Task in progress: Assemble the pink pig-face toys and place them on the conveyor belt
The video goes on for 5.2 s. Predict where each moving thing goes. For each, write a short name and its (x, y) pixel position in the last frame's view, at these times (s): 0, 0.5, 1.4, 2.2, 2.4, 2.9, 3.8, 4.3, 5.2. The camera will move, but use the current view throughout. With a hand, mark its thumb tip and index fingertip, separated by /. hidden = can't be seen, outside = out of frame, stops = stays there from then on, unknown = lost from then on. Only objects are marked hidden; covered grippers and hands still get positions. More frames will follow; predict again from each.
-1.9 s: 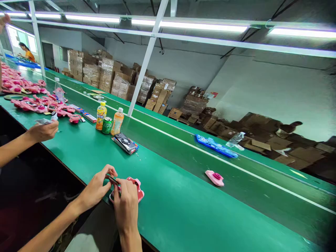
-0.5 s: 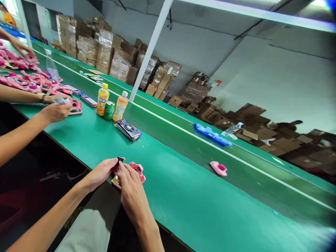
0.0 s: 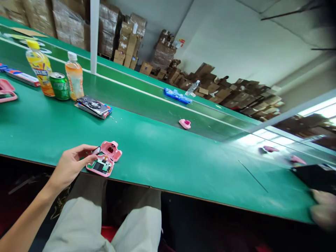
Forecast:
pink pig-face toy: (104, 160) (109, 159) (106, 158) (108, 157) (107, 156) (109, 161) (103, 129) (116, 131) (132, 147)
small silver battery: (97, 151) (106, 165) (103, 164) (102, 164) (104, 165) (108, 167) hidden hidden hidden
left hand: (99, 155)/(98, 149) (107, 170)/(110, 165) (100, 155)/(103, 158) (97, 170)/(102, 164) (98, 171)/(103, 165) (100, 170)/(106, 165) (91, 122)/(104, 115) (103, 126)/(110, 120) (128, 145)/(128, 138)

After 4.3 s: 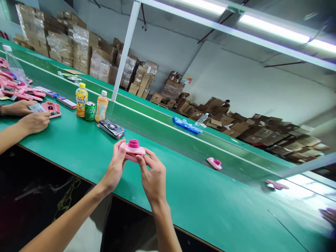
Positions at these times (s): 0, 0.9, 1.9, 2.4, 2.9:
pink pig-face toy: (133, 150) (141, 169) (170, 118) (194, 136) (194, 136)
left hand: (123, 145)/(126, 141) (139, 164)/(138, 159) unknown
right hand: (138, 154)/(132, 153) (145, 176)/(146, 171) (169, 139)/(180, 142) (167, 150)/(172, 150) (164, 151)/(164, 150)

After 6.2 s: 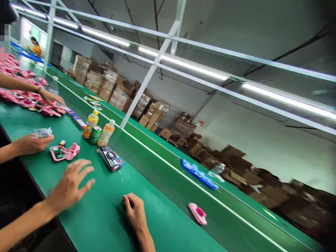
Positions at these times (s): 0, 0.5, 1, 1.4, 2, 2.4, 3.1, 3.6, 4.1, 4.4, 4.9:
pink pig-face toy: (65, 152) (92, 182) (125, 219) (118, 236) (118, 236) (118, 236) (118, 236) (118, 236) (121, 239) (124, 236) (124, 241)
small silver battery: (62, 143) (84, 169) (109, 199) (110, 213) (113, 210) (114, 213) (107, 214) (114, 212) (123, 234) (117, 240) (120, 238)
right hand: (123, 193)/(121, 203) (118, 198)/(117, 200) (127, 217)/(123, 208) (152, 240)/(152, 232) (114, 220)/(113, 213) (116, 216)/(111, 211) (115, 226)/(106, 221) unknown

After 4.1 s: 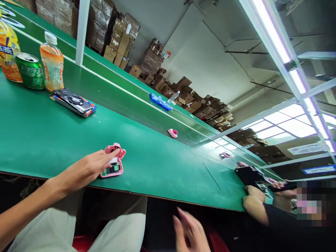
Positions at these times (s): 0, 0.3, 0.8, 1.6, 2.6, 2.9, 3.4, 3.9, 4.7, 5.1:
pink pig-face toy: (113, 161) (115, 159) (115, 160) (115, 159) (115, 163) (103, 156) (84, 155) (96, 151) (92, 157) (96, 158)
small silver battery: (112, 160) (110, 165) (114, 164) (113, 168) (115, 170) (107, 162) hidden hidden hidden hidden
left hand: (108, 164)/(122, 151) (106, 168)/(130, 163) (107, 163)/(113, 159) (110, 169)/(112, 166) (108, 176)/(113, 172) (107, 166)/(103, 149) (90, 134)/(106, 133) (92, 134)/(103, 132) (102, 139)/(101, 136) (103, 143)/(102, 140)
right hand: (170, 216)/(169, 203) (114, 168)/(104, 157) (121, 167)/(112, 164) (121, 171)/(110, 170) (96, 146)/(112, 144) (107, 143)/(110, 146) (105, 139)/(96, 132) (108, 153)/(114, 148) (116, 156)/(117, 148) (116, 153)/(118, 150)

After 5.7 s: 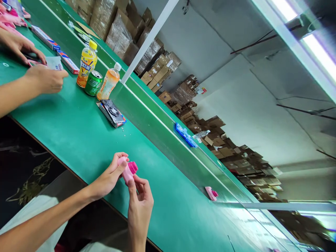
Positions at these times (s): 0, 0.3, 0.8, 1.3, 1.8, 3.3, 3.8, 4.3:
pink pig-face toy: (128, 170) (153, 155) (174, 147) (194, 170) stops
pink pig-face toy: (43, 58) (43, 58) (43, 58) (82, 114) (144, 189) (132, 178) stops
small silver battery: hidden (58, 87) (58, 87) (87, 137) (115, 186) (128, 179) (126, 179) (123, 178)
left hand: (127, 158)/(128, 157) (115, 165)/(117, 147) (98, 142)/(100, 135) (86, 121)/(91, 107) (149, 199)/(149, 172) unknown
right hand: (131, 179)/(130, 179) (157, 164)/(156, 166) (170, 144)/(178, 152) (165, 157)/(171, 159) (150, 193)/(146, 180) (114, 173)/(118, 169) (116, 171)/(117, 168) (119, 173)/(115, 171)

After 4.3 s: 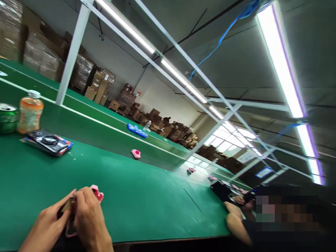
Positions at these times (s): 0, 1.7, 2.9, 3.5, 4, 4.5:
pink pig-face toy: (93, 200) (87, 203) (89, 207) (90, 208) (90, 208) (87, 206)
small silver battery: (67, 206) (87, 207) (78, 208) (79, 208) (80, 212) (81, 215)
left hand: (75, 200)/(78, 199) (81, 216)/(84, 208) (78, 207)/(81, 211) (77, 228)/(85, 211) (76, 226)/(87, 208) (75, 223)/(82, 216)

